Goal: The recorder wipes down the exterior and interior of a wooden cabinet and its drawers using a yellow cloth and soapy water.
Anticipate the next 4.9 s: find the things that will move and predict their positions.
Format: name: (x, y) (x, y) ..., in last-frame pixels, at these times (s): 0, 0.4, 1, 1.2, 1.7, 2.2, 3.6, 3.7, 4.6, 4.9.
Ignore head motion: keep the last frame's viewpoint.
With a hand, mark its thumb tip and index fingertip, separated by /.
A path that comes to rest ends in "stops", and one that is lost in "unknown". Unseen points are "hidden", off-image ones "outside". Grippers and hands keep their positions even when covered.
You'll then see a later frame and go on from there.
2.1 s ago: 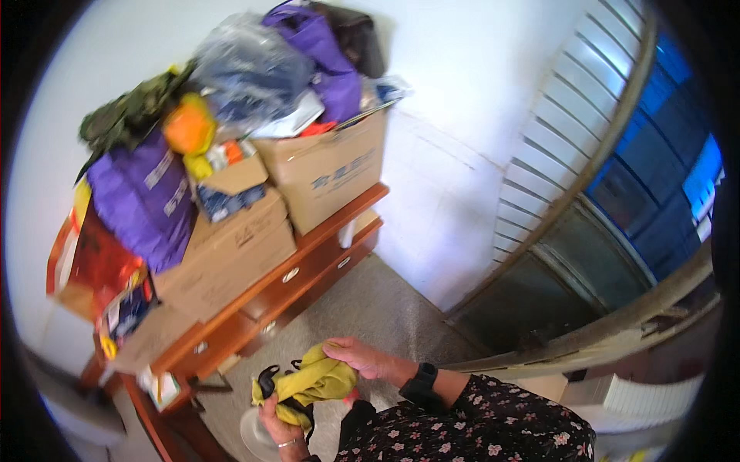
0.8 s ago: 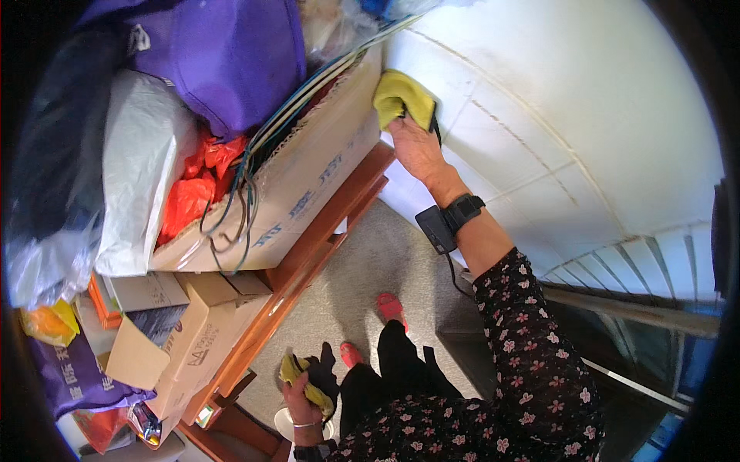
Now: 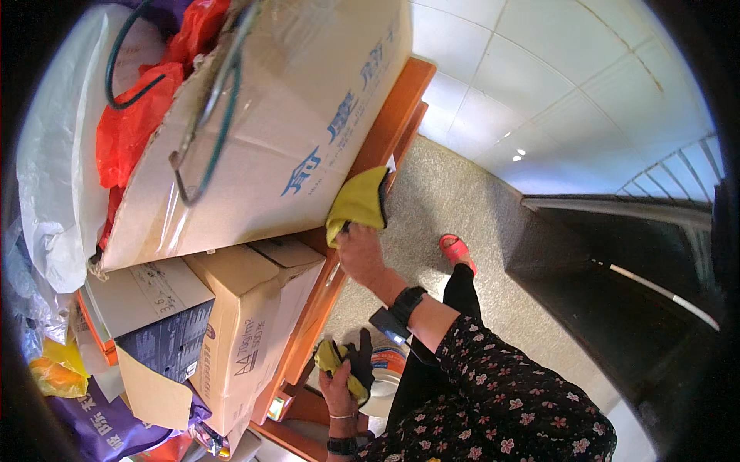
yellow and black cleaning cloth: (360, 202) (357, 188) (422, 177) (406, 150) (407, 153) (378, 157) (420, 120) (411, 138) (426, 123) (398, 190)
yellow and black cleaning cloth: (346, 364) (329, 280) (362, 201) (364, 199) (373, 195) (372, 201) (375, 197) (376, 197) (352, 202) (359, 205)
translucent plastic bag with QR code: (391, 164) (391, 164) (391, 164) (391, 164) (379, 127) (361, 107) (373, 123) stops
left hand: (347, 363)/(337, 350) (347, 292)/(333, 276) (370, 218)/(350, 192) (376, 227)/(356, 190) (388, 219)/(365, 186) (387, 230)/(363, 188) (386, 220)/(366, 184) (386, 219)/(367, 183) (360, 222)/(349, 188) (365, 217)/(356, 185)
right hand: (339, 251)/(341, 241) (347, 231)/(344, 221) (408, 172)/(410, 177) (382, 161)/(387, 164) (378, 161)/(387, 151) (348, 141)/(347, 141) (403, 135)/(404, 131) (395, 152)/(395, 147) (418, 122)/(418, 117) (393, 186)/(391, 184)

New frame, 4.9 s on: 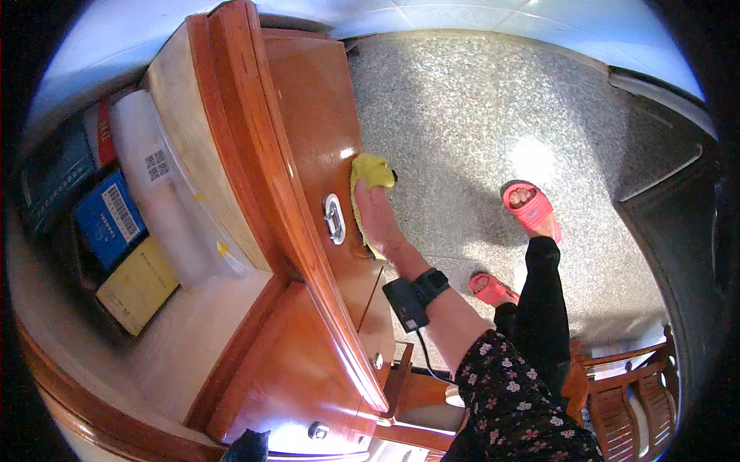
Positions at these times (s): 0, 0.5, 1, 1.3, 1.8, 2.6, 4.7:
yellow and black cleaning cloth: (371, 179) (366, 78) (371, 280) (358, 216) (357, 211) (478, 223) (315, 36)
yellow and black cleaning cloth: (246, 447) (241, 450) (235, 452) (222, 461) outside (223, 461) outside
wooden drawer with metal handle: (334, 218) (334, 218) (334, 218) (334, 218) (338, 247) (441, 254) (458, 324)
left hand: outside (252, 452)/(202, 454) outside outside outside outside outside
right hand: (355, 185)/(355, 170) (345, 87)/(342, 78) (351, 307)/(350, 290) (327, 236)/(339, 209) (323, 224)/(327, 204) (471, 230)/(458, 206) (313, 59)/(325, 38)

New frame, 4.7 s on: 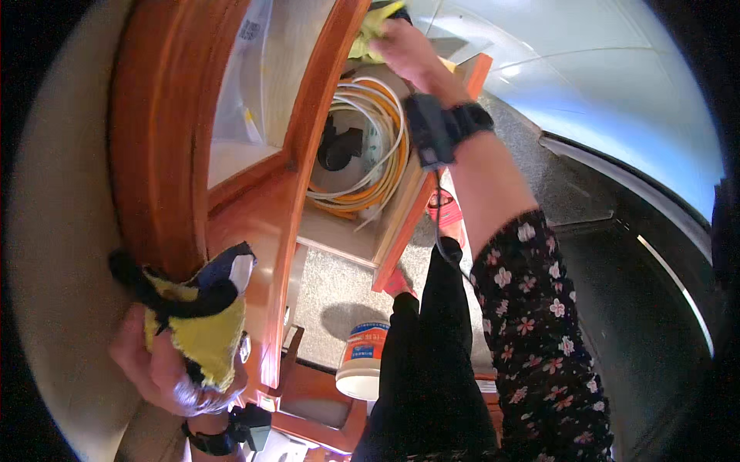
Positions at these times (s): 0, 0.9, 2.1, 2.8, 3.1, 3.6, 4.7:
yellow and black cleaning cloth: (375, 29) (304, 236) (282, 273) (411, 119) (439, 83) (372, 245) (348, 324)
yellow and black cleaning cloth: (197, 312) (190, 302) (171, 297) (185, 302) (180, 298) (181, 292) (178, 302)
left hand: (214, 333)/(158, 310) (202, 316)/(143, 294) (173, 319)/(128, 298) (190, 324)/(141, 301) (181, 313)/(137, 297) (171, 310)/(135, 292) (174, 320)/(139, 300)
right hand: (367, 39)/(377, 33) (320, 252)/(314, 240) (282, 315)/(276, 303) (421, 135)/(432, 115) (427, 117)/(429, 103) (360, 276)/(366, 256) (358, 333)/(356, 327)

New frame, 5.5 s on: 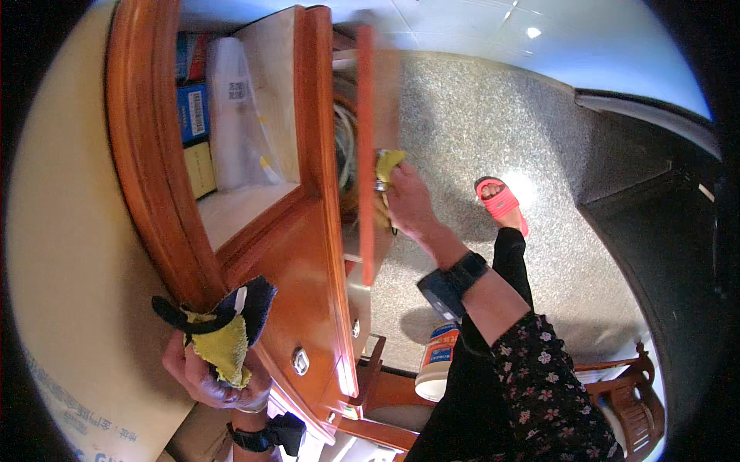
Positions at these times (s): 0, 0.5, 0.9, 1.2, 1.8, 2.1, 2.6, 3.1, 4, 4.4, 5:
yellow and black cleaning cloth: (390, 166) (366, 164) (359, 124) (370, 216) (356, 190) (347, 274) (364, 131) (355, 212) (327, 254) (287, 203) (349, 289)
yellow and black cleaning cloth: (227, 327) (210, 342) (187, 360) (185, 356) (188, 346) (197, 339) (190, 352) (186, 349) (230, 338) (217, 333) (212, 306)
wooden drawer with metal handle: (376, 173) (346, 169) stops
left hand: (245, 355)/(192, 331) (208, 360)/(171, 358) (191, 369)/(153, 370) (191, 358)/(152, 360) (187, 352)/(149, 356) (193, 351)/(156, 355) (193, 351)/(155, 353) (186, 356)/(151, 359) (240, 364)/(191, 312) (214, 361)/(185, 315) (201, 323)/(176, 301)
right hand: (391, 186)/(386, 174) (360, 163)/(357, 151) (334, 128)/(333, 113) (355, 230)/(355, 222) (327, 226)/(331, 213) (337, 291)/(335, 280) (330, 149)/(335, 132) (328, 234)/(329, 218) (327, 250)/(322, 235) (285, 232)/(275, 221) (333, 321)/(327, 308)

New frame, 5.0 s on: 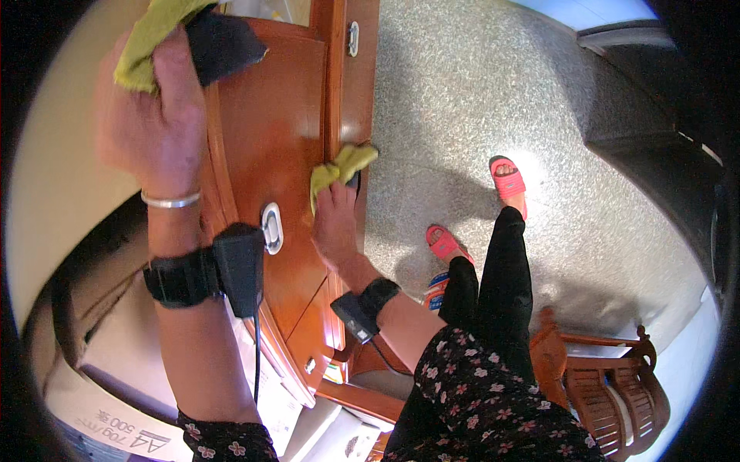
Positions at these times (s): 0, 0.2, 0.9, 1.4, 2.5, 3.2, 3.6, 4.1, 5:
yellow and black cleaning cloth: (341, 170) (342, 237) (233, 135) (252, 136) (246, 261) (268, 314) (294, 373) (305, 382) (318, 389)
yellow and black cleaning cloth: (185, 40) (187, 29) (322, 381) (361, 380) (413, 373) (446, 387) (476, 398) (515, 386) (510, 366)
left hand: (164, 45)/(152, 33) (180, 41)/(159, 33) (314, 385)/(315, 373) (355, 382)/(356, 369) (406, 379)/(409, 367) (440, 390)/(442, 380) (472, 402)/(472, 392) (507, 389)/(508, 377) (505, 372)/(511, 359)
right hand: (318, 213)/(312, 190) (329, 267)/(323, 255) (229, 203)/(209, 181) (209, 216)/(204, 205) (238, 208)/(191, 201) (252, 301)/(223, 291) (296, 373)/(280, 365) (299, 379)/(281, 385) (304, 389)/(305, 398)

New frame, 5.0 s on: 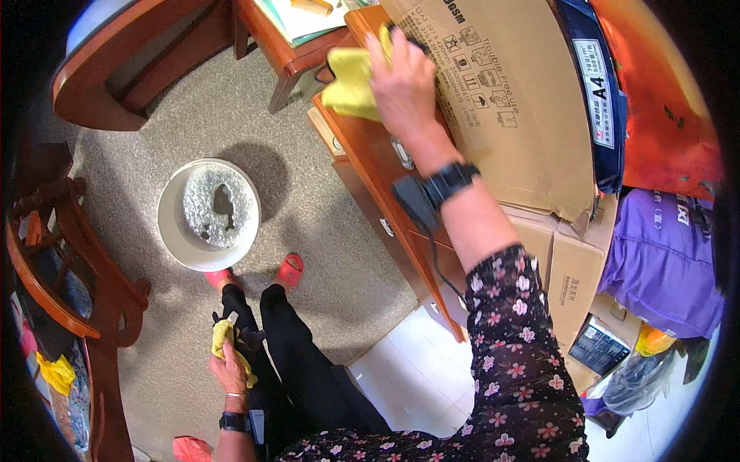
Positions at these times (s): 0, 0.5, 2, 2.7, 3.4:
yellow and black cleaning cloth: (358, 81) (429, 207) (373, 123) (435, 228) (419, 188)
yellow and black cleaning cloth: (232, 344) (222, 345) (263, 313) (256, 301) (257, 303)
left hand: (225, 340)/(230, 338) (214, 345)/(219, 340) (257, 309)/(261, 307) (247, 299)/(251, 295) (248, 299)/(253, 298)
right hand: (385, 68)/(373, 40) (454, 205)/(440, 174) (389, 135)/(384, 121) (443, 243)/(437, 227) (437, 206)/(425, 187)

